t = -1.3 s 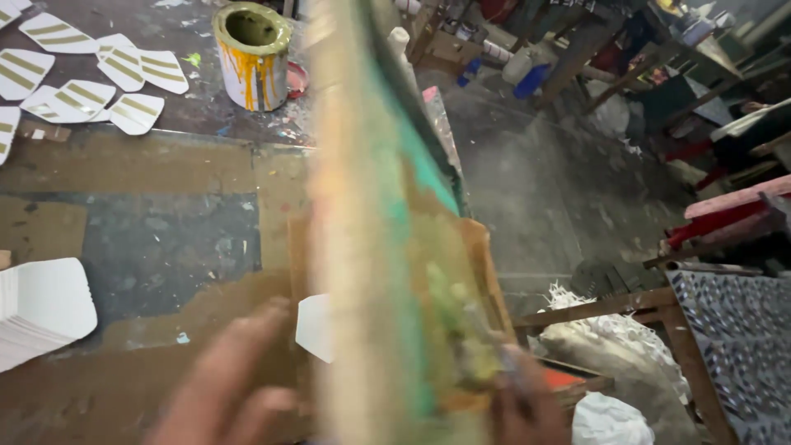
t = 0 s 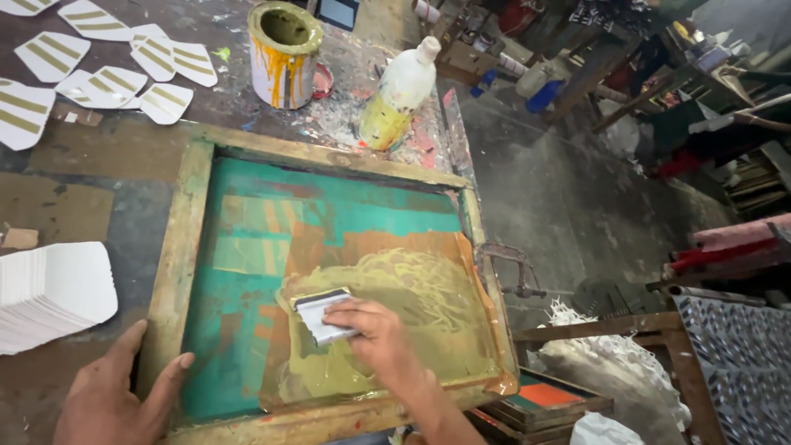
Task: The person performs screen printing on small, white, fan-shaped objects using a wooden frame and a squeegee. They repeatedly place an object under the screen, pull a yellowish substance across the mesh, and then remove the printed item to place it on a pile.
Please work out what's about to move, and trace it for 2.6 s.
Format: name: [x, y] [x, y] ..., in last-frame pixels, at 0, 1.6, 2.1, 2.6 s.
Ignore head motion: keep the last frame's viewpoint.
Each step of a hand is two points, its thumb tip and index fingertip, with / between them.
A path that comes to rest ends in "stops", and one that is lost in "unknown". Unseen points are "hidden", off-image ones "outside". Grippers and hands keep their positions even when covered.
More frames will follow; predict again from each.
white fan-shaped piece: hidden [107, 280] [316, 296] [345, 324]
left hand: [185, 364]/[137, 325] [196, 350]/[144, 308] [354, 368]/[337, 301] [320, 389]/[304, 308]

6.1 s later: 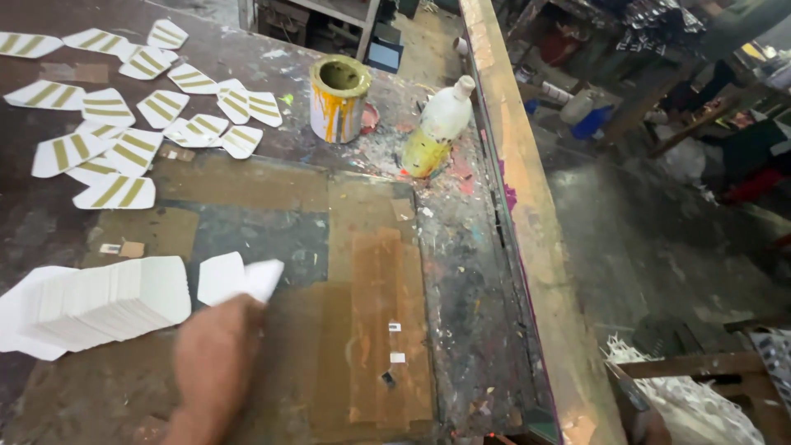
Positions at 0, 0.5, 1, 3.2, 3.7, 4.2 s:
white fan-shaped piece: [262, 281] [359, 309] [382, 333] [253, 173] [221, 144] [221, 144]
white fan-shaped piece: [220, 278] [220, 278] [220, 278] [220, 278] [359, 312] hidden
left hand: [256, 320]/[256, 315] [391, 389]/[376, 323] [380, 400]/[360, 321] [257, 273]/[240, 258] [398, 389]/[374, 320] [321, 371]/[318, 306]

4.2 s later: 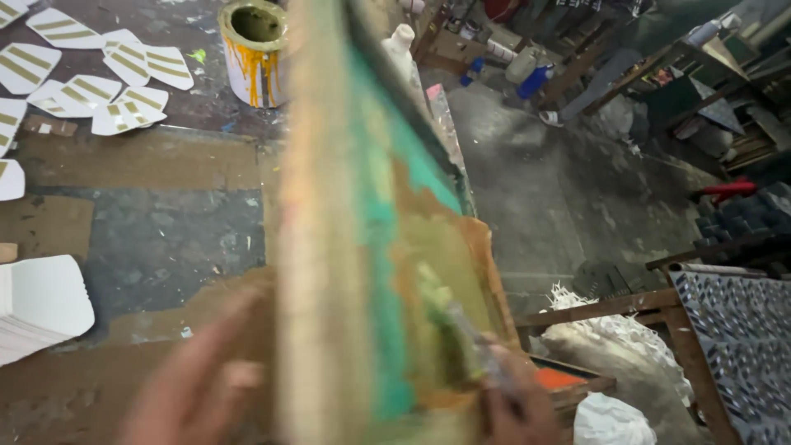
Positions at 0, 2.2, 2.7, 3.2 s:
white fan-shaped piece: hidden [51, 305] [300, 307] [301, 315]
left hand: [253, 376]/[248, 303] [172, 356]/[101, 319] [344, 380]/[320, 318] [286, 370]/[264, 299]

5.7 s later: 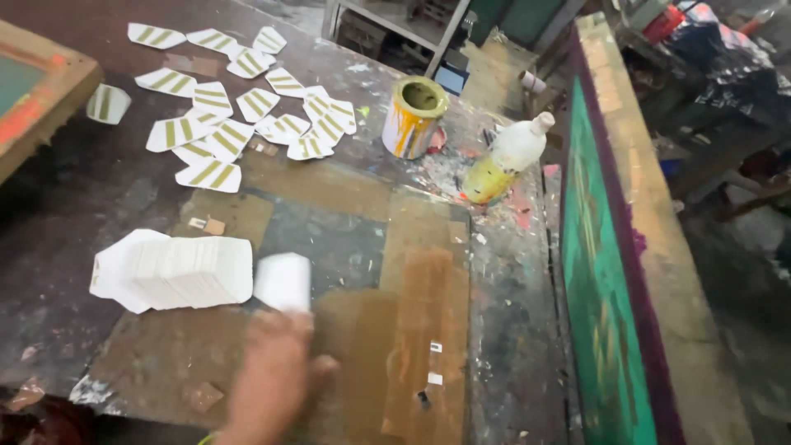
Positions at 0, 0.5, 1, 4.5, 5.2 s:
wooden screen printing frame: hidden hidden [485, 291] hidden [411, 300]
small squeegee: hidden hidden [565, 399] hidden [399, 344]
white fan-shaped piece: [283, 282] [384, 319] [417, 347] hidden hidden
left hand: [331, 365]/[305, 313] [414, 400]/[403, 333] [372, 389]/[370, 314] [403, 396]/[396, 322] [277, 341]/[251, 298]

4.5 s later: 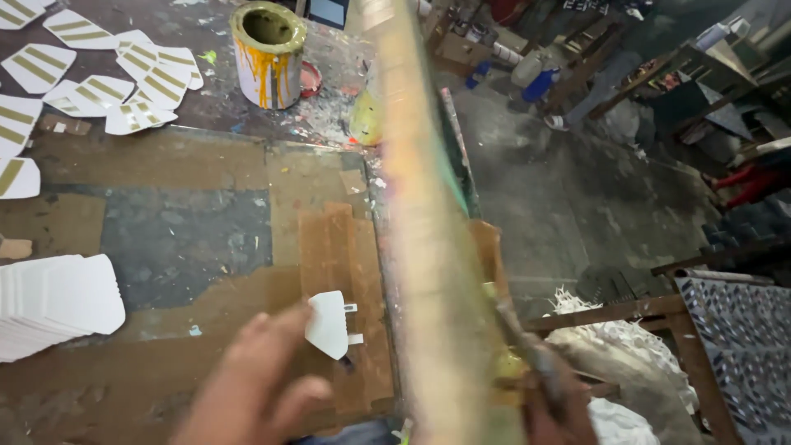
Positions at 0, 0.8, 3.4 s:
wooden screen printing frame: hidden [326, 283] [448, 252]
small squeegee: hidden [319, 333] [525, 354]
left hand: [318, 395]/[300, 316] [177, 364]/[134, 324] [344, 424]/[324, 342]

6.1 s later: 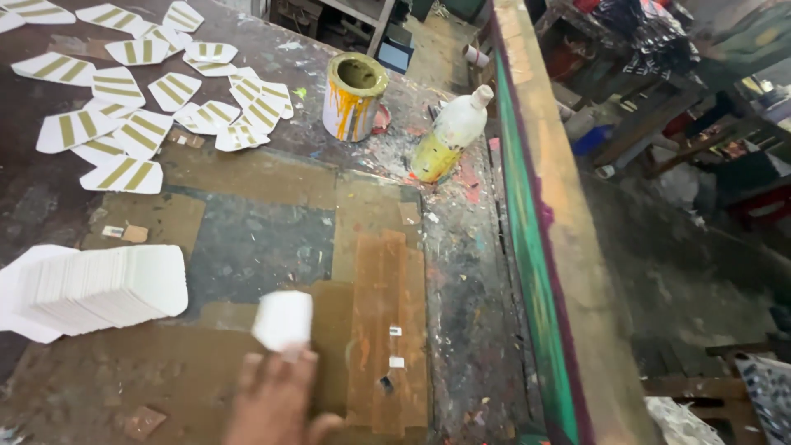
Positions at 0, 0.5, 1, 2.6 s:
wooden screen printing frame: hidden hidden [420, 266] [363, 306]
small squeegee: hidden hidden [505, 364] [366, 366]
white fan-shaped piece: [283, 321] [376, 324] hidden hidden
left hand: [333, 417]/[300, 349] [401, 410]/[391, 338] [296, 349]/[300, 287] [230, 355]/[201, 319]

